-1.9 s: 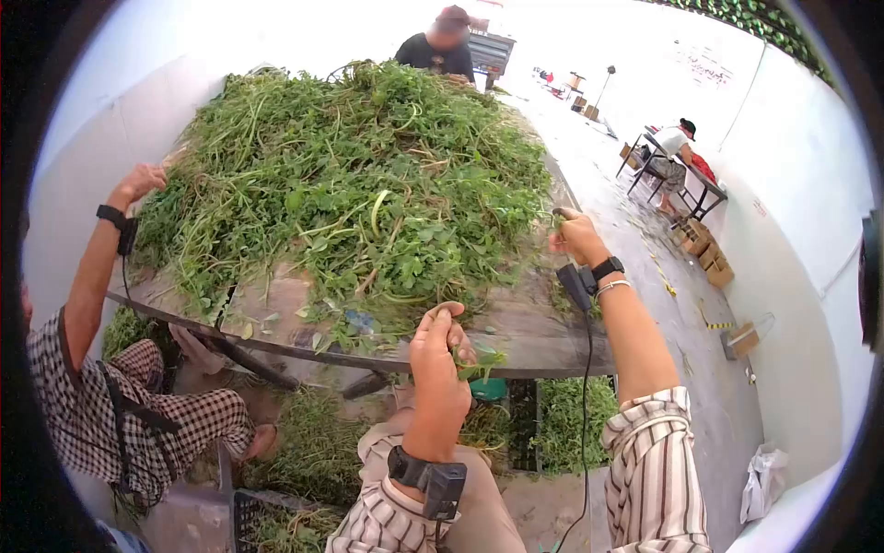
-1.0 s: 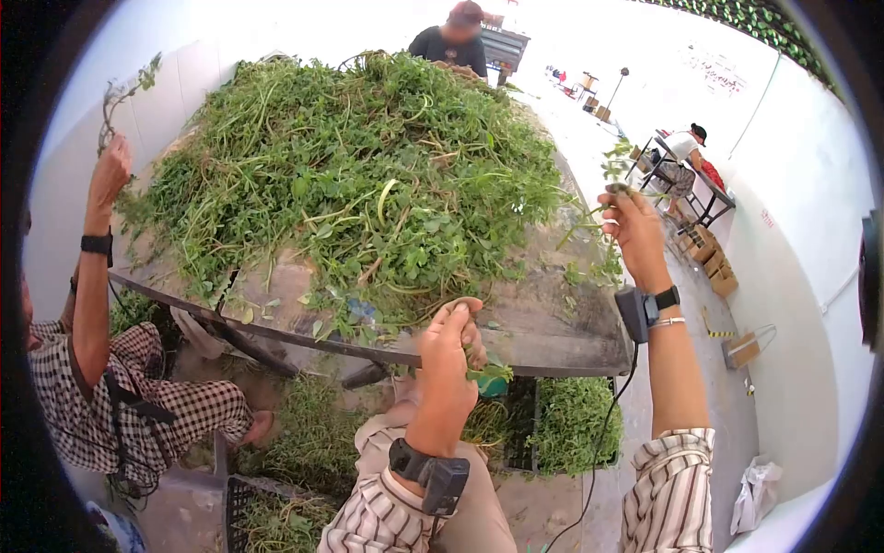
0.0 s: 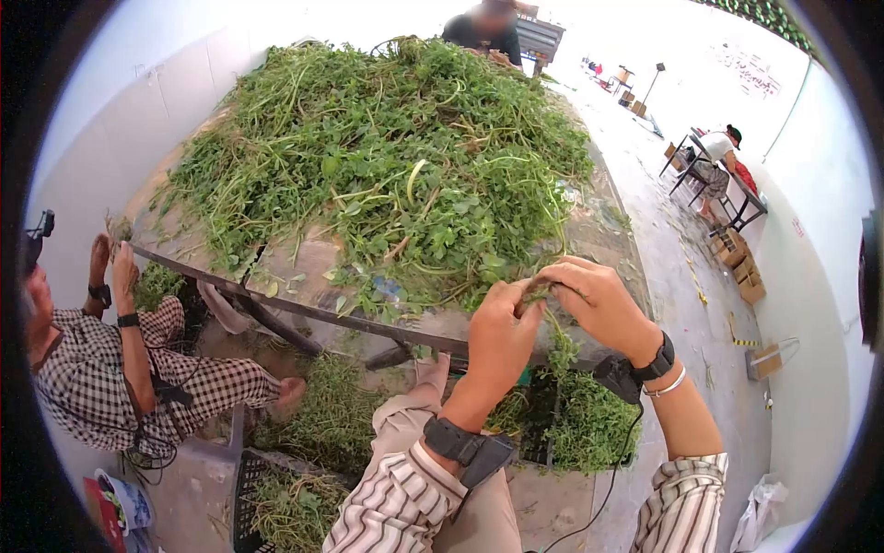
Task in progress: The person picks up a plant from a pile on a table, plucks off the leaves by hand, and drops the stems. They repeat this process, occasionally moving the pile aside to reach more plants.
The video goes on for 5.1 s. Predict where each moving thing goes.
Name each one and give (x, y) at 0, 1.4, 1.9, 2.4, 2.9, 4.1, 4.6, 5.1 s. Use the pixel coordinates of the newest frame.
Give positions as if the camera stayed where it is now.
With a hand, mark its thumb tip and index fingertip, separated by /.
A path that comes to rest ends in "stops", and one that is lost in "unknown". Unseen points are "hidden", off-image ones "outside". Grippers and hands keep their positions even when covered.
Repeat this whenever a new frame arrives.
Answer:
bunch of plucked green leaves: hidden (526, 333) (547, 349) (547, 350) (549, 355) (533, 317) (524, 314) (528, 323)
thin curved leafy sprig: (550, 307) (601, 264) (574, 269) (566, 276) (565, 273) (583, 265) (571, 267) (569, 277)
left hand: (538, 304)/(528, 278) (525, 280)/(527, 284) (573, 303)/(556, 279) (570, 308)/(570, 309) (555, 307)/(555, 323) (516, 271)/(528, 281) (502, 269)/(511, 287) (532, 276)/(528, 278)
right hand: (563, 292)/(547, 274) (617, 255)/(615, 264) (582, 270)/(578, 278) (576, 272)/(567, 279) (570, 308)/(561, 294) (614, 276)/(605, 259) (595, 282)/(587, 277) (588, 278)/(583, 263)

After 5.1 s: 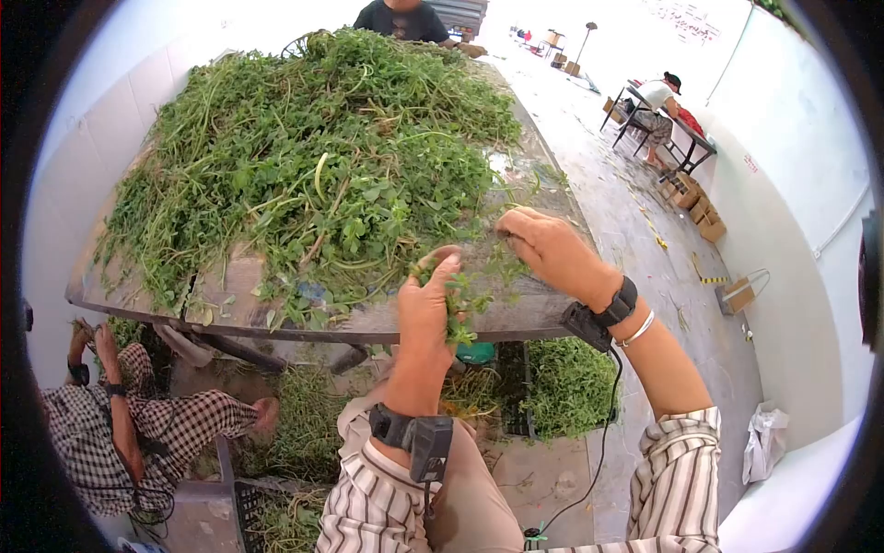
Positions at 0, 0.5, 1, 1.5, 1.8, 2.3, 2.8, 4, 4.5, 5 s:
bunch of plucked green leaves: (457, 304) (478, 313) (486, 299) (473, 293) (465, 291) (470, 292) (473, 294) (475, 305) (479, 305) (483, 306)
thin curved leafy sprig: (497, 246) (501, 245) (516, 222) (521, 215) hidden hidden hidden hidden hidden hidden
bushy branching leafy plant: hidden hidden hidden hidden hidden (476, 192) (537, 173) (542, 220) stops
left hand: (451, 253)/(450, 255) (487, 270)/(487, 277) (481, 261)/(488, 271) (450, 255)/(458, 263) (443, 253)/(450, 263) (449, 253)/(456, 265) (453, 256)/(460, 266) (463, 259)/(468, 266) (469, 262)/(473, 265) (475, 267)/(484, 271)
right hand: (517, 244)/(508, 228) (502, 270)/(491, 261) (535, 248)/(525, 242) (554, 191)/(547, 185) (512, 190)/(507, 178) (508, 204)/(512, 203) (588, 195)/(588, 194) (582, 215)/(579, 206) (590, 197)/(580, 202) (600, 172)/(581, 173)

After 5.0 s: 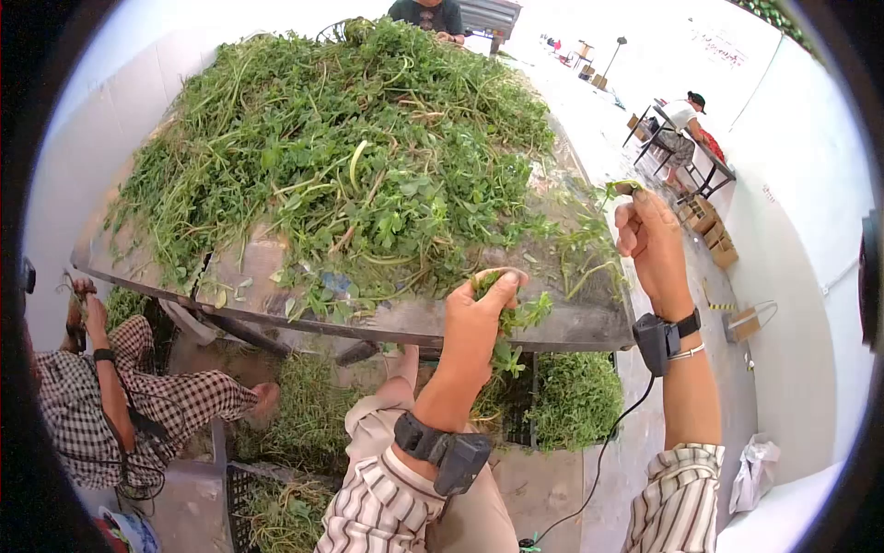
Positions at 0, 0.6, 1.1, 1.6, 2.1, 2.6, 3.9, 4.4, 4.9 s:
bunch of plucked green leaves: (517, 315) (515, 314) (514, 315) (515, 318) (523, 316) (518, 306) (524, 326) (511, 308) (537, 331)
bushy branching leafy plant: (583, 238) (542, 251) (521, 242) (610, 176) (575, 215) (526, 266) (506, 277) (512, 277) (510, 286)
left hand: (513, 275)/(520, 280) (511, 274)/(518, 280) (510, 274)/(517, 280) (511, 275)/(516, 284) (518, 278)/(525, 284) (533, 297)/(517, 279) (514, 348)/(528, 283) (501, 304)/(489, 274) (545, 292)/(536, 286)
right hand: (642, 194)/(623, 192) (577, 235)/(571, 235) (536, 254)/(535, 238) (633, 186)/(624, 184) (597, 217)/(586, 217) (558, 257)/(555, 245) (538, 282)/(524, 277) (572, 289)/(560, 279) (565, 285)/(551, 267)

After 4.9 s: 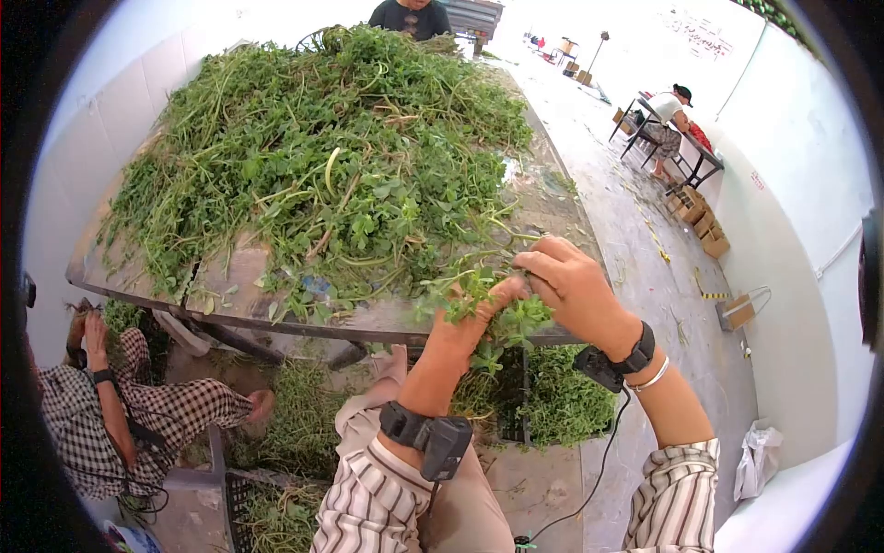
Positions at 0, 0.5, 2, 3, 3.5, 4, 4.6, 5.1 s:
bunch of plucked green leaves: (511, 325) (509, 336) (485, 299) (492, 305) (515, 319) (520, 315) (491, 293) (445, 282)
bushy branching leafy plant: (481, 281) (479, 293) (530, 263) (541, 227) (525, 258) (532, 269) (606, 269) (578, 397)
left hand: (516, 285)/(509, 280) (505, 302)/(501, 296) (478, 256)/(482, 258) (479, 260)/(481, 254) (506, 285)/(509, 250) (518, 295)/(518, 279) (460, 257)/(474, 254) (423, 298)/(433, 263)
right hand: (536, 277)/(520, 260) (532, 304)/(497, 274) (563, 274)/(562, 264) (569, 251)/(565, 233) (549, 276)/(538, 254) (559, 270)/(548, 250) (641, 249)/(633, 251) (593, 403)/(587, 390)

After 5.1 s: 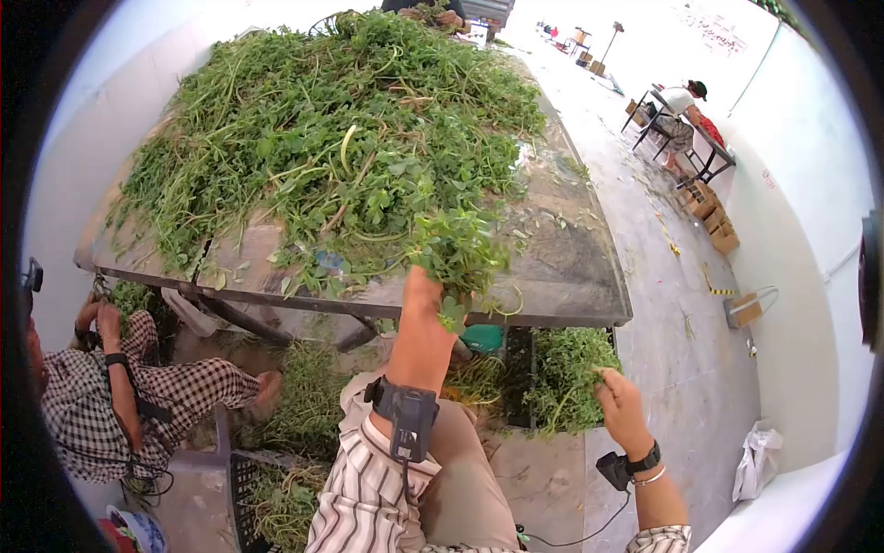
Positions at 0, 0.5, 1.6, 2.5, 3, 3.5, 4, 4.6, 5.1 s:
bunch of plucked green leaves: (460, 256) (468, 275) (571, 406) hidden hidden hidden hidden hidden hidden
bushy branching leafy plant: (587, 380) (498, 409) hidden hidden hidden hidden hidden hidden hidden
small curled stem piece: (508, 303) (508, 303) (508, 303) (508, 303) (508, 303) (501, 307) (569, 311) hidden hidden
left hand: (438, 270)/(448, 238) (461, 246)/(474, 248) (592, 348)/(579, 356) (574, 317)/(575, 310) (464, 253)/(472, 240) (319, 243)/(324, 230) (323, 242)/(327, 227) (290, 250)/(292, 235) (297, 247)/(299, 233)
right hand: (601, 386)/(596, 373) (526, 423)/(515, 402) (564, 394)/(547, 372) (604, 390)/(617, 382) (617, 345)/(609, 340) (504, 318)/(501, 294) (562, 324)/(558, 319) (538, 330)/(533, 319) (431, 252)/(425, 243)

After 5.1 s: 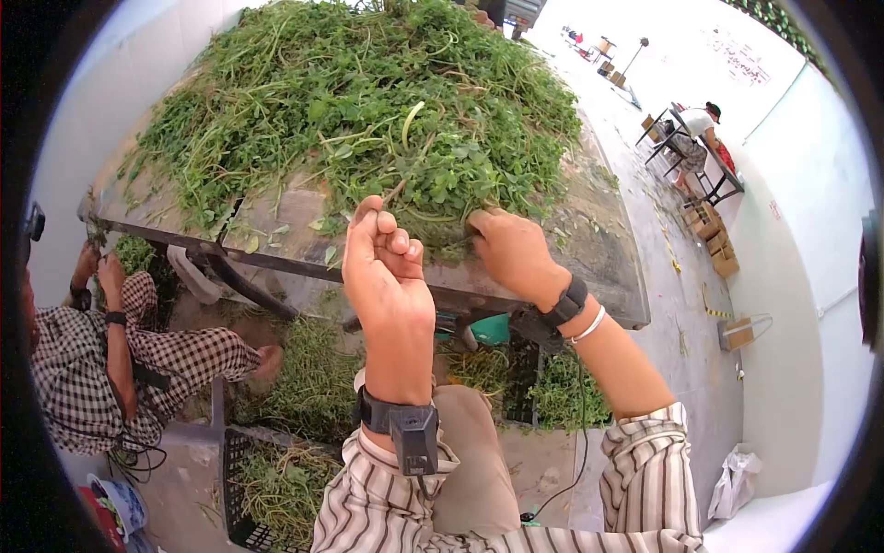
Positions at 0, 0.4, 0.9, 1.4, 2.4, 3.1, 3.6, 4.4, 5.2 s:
forked long-stemmed leafy sprig: (463, 232) (529, 230) (627, 215) (647, 210) (626, 224) (587, 243) (601, 244) (614, 268) (637, 258)
left hand: (367, 214)/(369, 200) (385, 215)/(389, 199) (419, 216)/(423, 202) (505, 229)/(517, 221) (569, 264)/(578, 241) (573, 254)/(577, 248) (570, 265)/(568, 258) (545, 248)/(551, 246) (561, 258)/(567, 261)
right hand: (485, 238)/(478, 228) (572, 237)/(569, 230) (659, 224)/(653, 222) (669, 222)/(662, 219) (637, 231)/(625, 225) (606, 247)/(604, 213) (625, 244)/(618, 235) (639, 264)/(633, 258) (682, 257)/(673, 247)

